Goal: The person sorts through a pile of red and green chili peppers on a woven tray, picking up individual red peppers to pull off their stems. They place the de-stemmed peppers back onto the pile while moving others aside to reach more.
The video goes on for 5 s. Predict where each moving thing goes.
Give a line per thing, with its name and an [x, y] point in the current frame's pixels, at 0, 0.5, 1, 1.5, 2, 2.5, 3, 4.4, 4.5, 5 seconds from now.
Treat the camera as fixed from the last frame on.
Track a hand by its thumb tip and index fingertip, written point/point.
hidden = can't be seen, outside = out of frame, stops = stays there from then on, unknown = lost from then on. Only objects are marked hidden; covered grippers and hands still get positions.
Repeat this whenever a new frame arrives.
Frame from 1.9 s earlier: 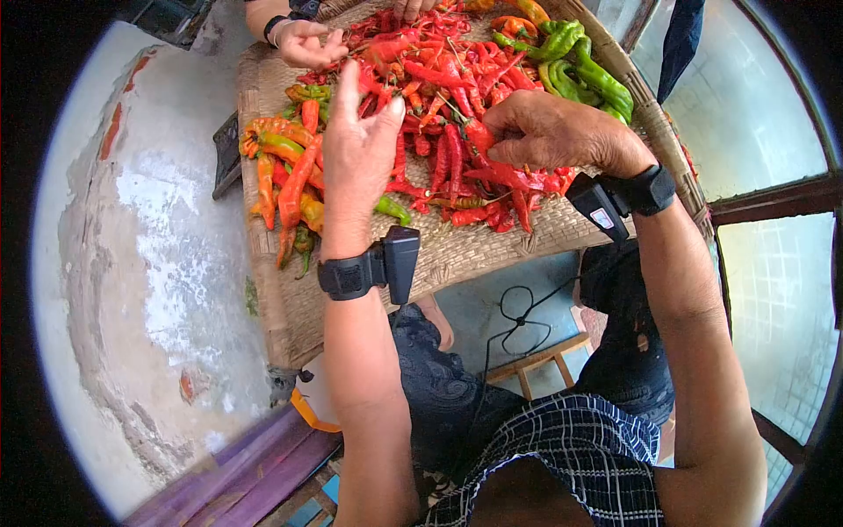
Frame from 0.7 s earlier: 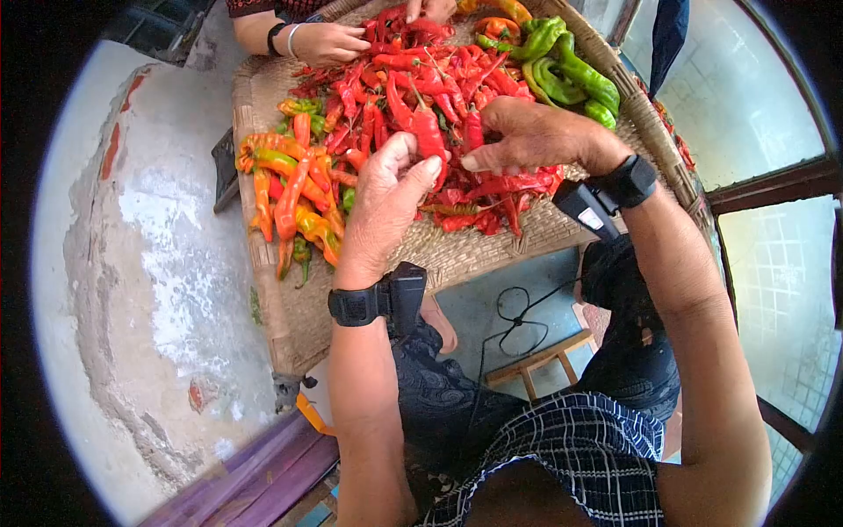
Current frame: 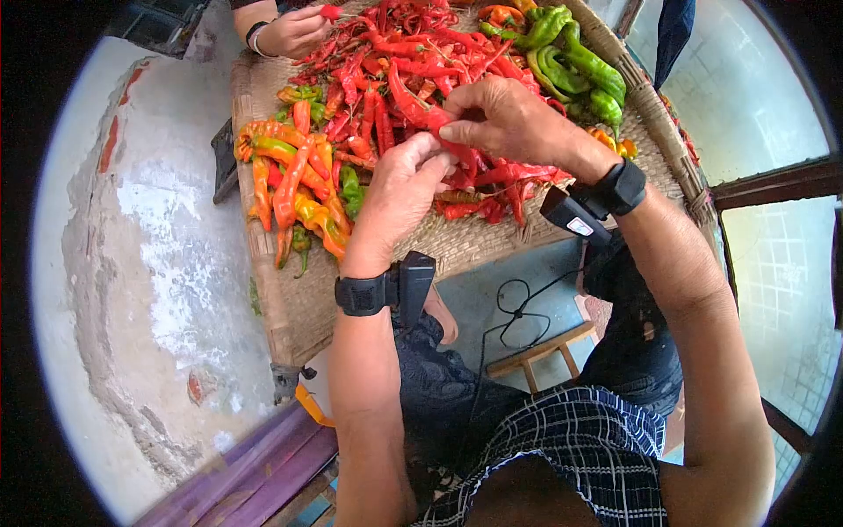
red chili pepper: hidden hidden hidden hidden [418, 125] [435, 119] [476, 108] hidden hidden hidden
curved orange-red chili pepper: hidden hidden hidden hidden hidden hidden hidden [440, 165] [419, 156] [420, 149]
short red chili pepper: hidden hidden hidden hidden hidden hidden hidden [447, 125] [468, 95] hidden
left hand: [451, 153]/[458, 144] [441, 171]/[440, 157] [353, 144]/[340, 128] [391, 145]/[360, 137] [435, 150]/[416, 123] [431, 134]/[417, 113] [423, 145]/[418, 130] [419, 149]/[426, 137] [392, 143]/[402, 126] [392, 141]/[396, 128]
right hand: [439, 132]/[450, 125] [455, 52]/[451, 34] [465, 174]/[482, 168] [450, 95]/[439, 57] [452, 137]/[440, 106] [454, 140]/[457, 122] [476, 122]/[510, 132] [467, 139]/[461, 126] [470, 126]/[477, 117] [429, 39]/[422, 29]

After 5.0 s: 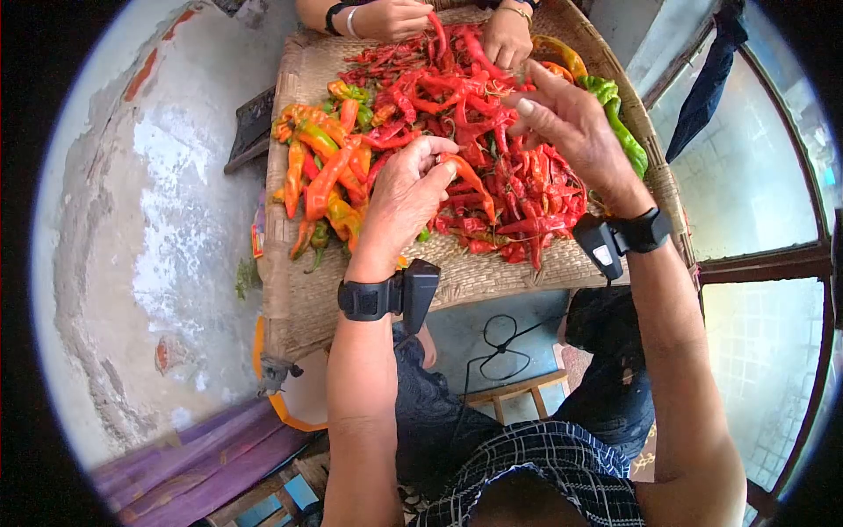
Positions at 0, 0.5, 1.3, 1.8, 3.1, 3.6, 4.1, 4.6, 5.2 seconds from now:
curved orange-red chili pepper: [472, 180] [441, 148] hidden hidden hidden hidden hidden hidden hidden
wrinkled orange-red chili pepper: hidden [511, 207] [499, 217] [422, 66] hidden hidden hidden hidden hidden
long red chili pepper with green stem: hidden hidden hidden [447, 156] [428, 158] [396, 143] [403, 149] [447, 157] [473, 171]
red chili pepper: hidden hidden hidden hidden hidden hidden hidden [527, 145] [523, 176]
left hand: [450, 167]/[453, 155] [439, 168]/[441, 136] [445, 188]/[448, 168] [453, 201]/[452, 192] [414, 135]/[413, 142] [376, 122]/[380, 130] [387, 122]/[391, 130] [440, 144]/[438, 152] [502, 167]/[489, 166]
right hand: [524, 91]/[511, 76] [528, 222]/[529, 215] [523, 241]/[530, 240] [527, 165]/[520, 149] [518, 152]/[520, 153] [469, 142]/[456, 111] [510, 209]/[496, 195] [548, 147]/[540, 133] [525, 182]/[525, 157]

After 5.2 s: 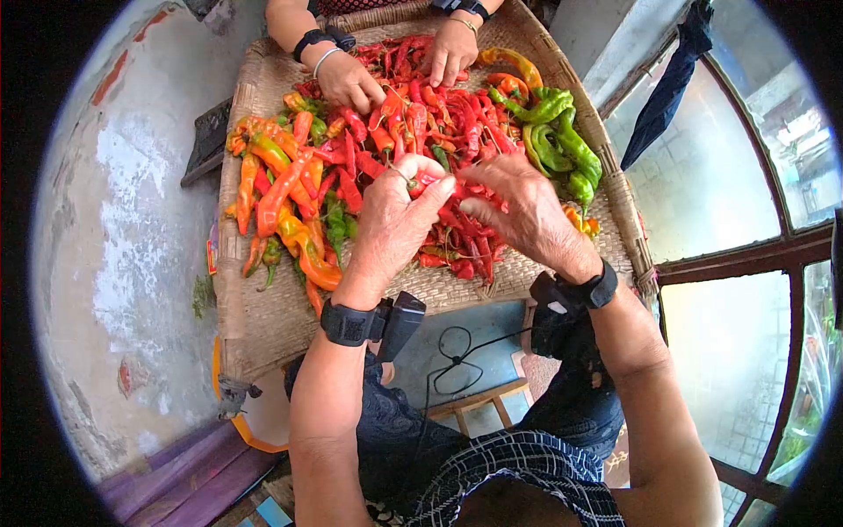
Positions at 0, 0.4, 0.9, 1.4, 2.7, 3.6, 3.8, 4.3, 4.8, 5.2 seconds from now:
long red chili pepper with green stem: [421, 184] [389, 173] [378, 168] [427, 200] [389, 179] [388, 180] [395, 180] [403, 187] [404, 187] [394, 184]
red chili pepper: [472, 188] [455, 111] hidden hidden hidden hidden hidden hidden hidden hidden
small red chili pepper: hidden hidden [473, 143] [452, 178] [520, 109] hidden hidden hidden hidden hidden
slender red chili pepper: hidden hidden hidden hidden hidden [470, 148] [483, 77] hidden hidden hidden
slender red chili pepper: hidden hidden hidden hidden hidden hidden hidden [499, 156] [499, 97] hidden
left hand: [451, 179]/[438, 179] [419, 161]/[409, 151] [406, 154]/[395, 146] [454, 204]/[443, 189] [407, 170]/[407, 164] [406, 169]/[406, 163] [413, 170]/[411, 165] [422, 177]/[419, 172] [423, 178]/[422, 171] [416, 171]/[415, 164]
right hand: [474, 194]/[474, 169] [463, 136]/[474, 140] [469, 157]/[477, 142] [471, 199]/[460, 179] [505, 125]/[512, 133] [504, 142]/[504, 134] [496, 96]/[501, 87] [507, 174]/[519, 167] [484, 149]/[491, 155] [491, 171]/[476, 160]

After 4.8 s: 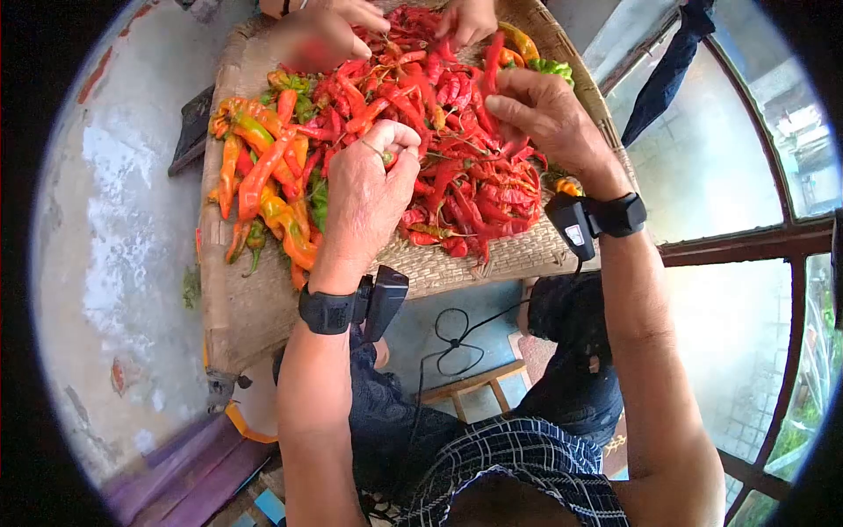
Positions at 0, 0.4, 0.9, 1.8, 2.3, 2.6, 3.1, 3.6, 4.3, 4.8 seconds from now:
long red chili pepper with green stem: [391, 159] [380, 156] [384, 155] [413, 181] [422, 192] [422, 190] [437, 190] [442, 200] [384, 170] [383, 169]
red chili pepper: hidden hidden hidden hidden [508, 160] [516, 110] hidden hidden hidden hidden
red chili pepper: hidden hidden hidden hidden hidden hidden [464, 141] [521, 97] [481, 75] hidden
left hand: [411, 149]/[410, 142] [403, 141]/[402, 135] [405, 144]/[404, 137] [425, 179]/[426, 171] [427, 192]/[427, 179] [428, 189]/[429, 170] [446, 192]/[439, 160] [436, 196]/[434, 193] [403, 163]/[394, 162] [401, 161]/[391, 160]
right hand: [477, 117]/[485, 125] [485, 143]/[469, 131] [509, 123]/[505, 125] [515, 119]/[499, 121] [503, 173]/[500, 157] [514, 125]/[520, 138] [465, 150]/[474, 141] [529, 93]/[517, 94] [492, 81]/[485, 84] [469, 155]/[464, 142]

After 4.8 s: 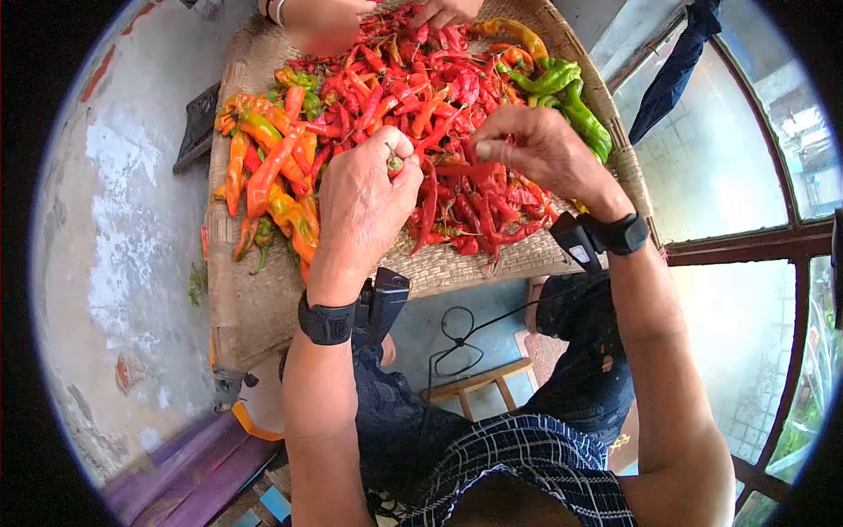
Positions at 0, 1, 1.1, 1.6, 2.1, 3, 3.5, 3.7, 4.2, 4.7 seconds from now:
long red chili pepper with green stem: [395, 166] [429, 184] [417, 179] [402, 146] [442, 84] hidden hidden hidden hidden hidden
red chili pepper: [470, 152] [457, 159] [469, 188] hidden hidden hidden hidden hidden hidden hidden
long orange chili pepper: hidden hidden hidden hidden hidden hidden [445, 124] [448, 131] [442, 128] [416, 94]
left hand: [413, 159]/[403, 157] [441, 178]/[432, 176] [435, 177]/[425, 172] [409, 139]/[405, 122] [385, 139]/[373, 117] [477, 155]/[489, 113] [414, 129]/[414, 111] [420, 138]/[418, 124] [419, 139]/[414, 121] [372, 101]/[367, 96]
right hand: [481, 154]/[476, 140] [442, 154]/[446, 169] [453, 163]/[466, 179] [439, 135]/[427, 123] [474, 120]/[479, 133] [552, 206]/[555, 195] [550, 154]/[548, 152] [560, 55]/[546, 51] [528, 138]/[521, 115] [517, 141]/[501, 126]

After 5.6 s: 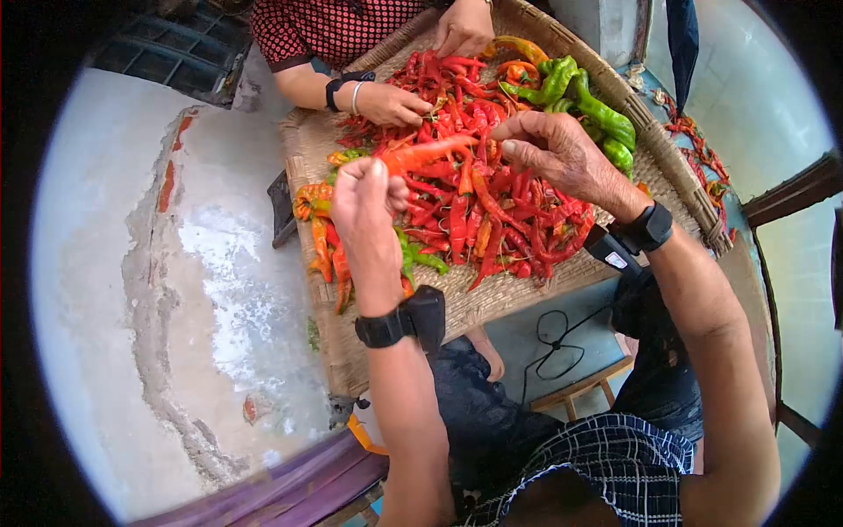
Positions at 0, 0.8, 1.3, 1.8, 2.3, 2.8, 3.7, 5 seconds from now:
wrinkled orange chili pepper: hidden hidden [461, 178] [473, 193] [476, 165] [469, 159] hidden hidden
red chili pepper: hidden [392, 162] [438, 199] [442, 205] [416, 235] [431, 234] hidden hidden
left hand: [374, 163]/[375, 164] [420, 162]/[389, 157] [460, 200]/[430, 169] [462, 210]/[432, 178] [389, 195]/[396, 185] [413, 190]/[418, 182] [437, 202]/[433, 170] [448, 181]/[444, 183]
right hand: [505, 148]/[498, 144] [501, 167]/[494, 160] [501, 183]/[493, 175] [507, 188]/[494, 173] [499, 172]/[509, 164] [435, 253]/[439, 235] [474, 202]/[481, 191] [476, 175]/[474, 151]

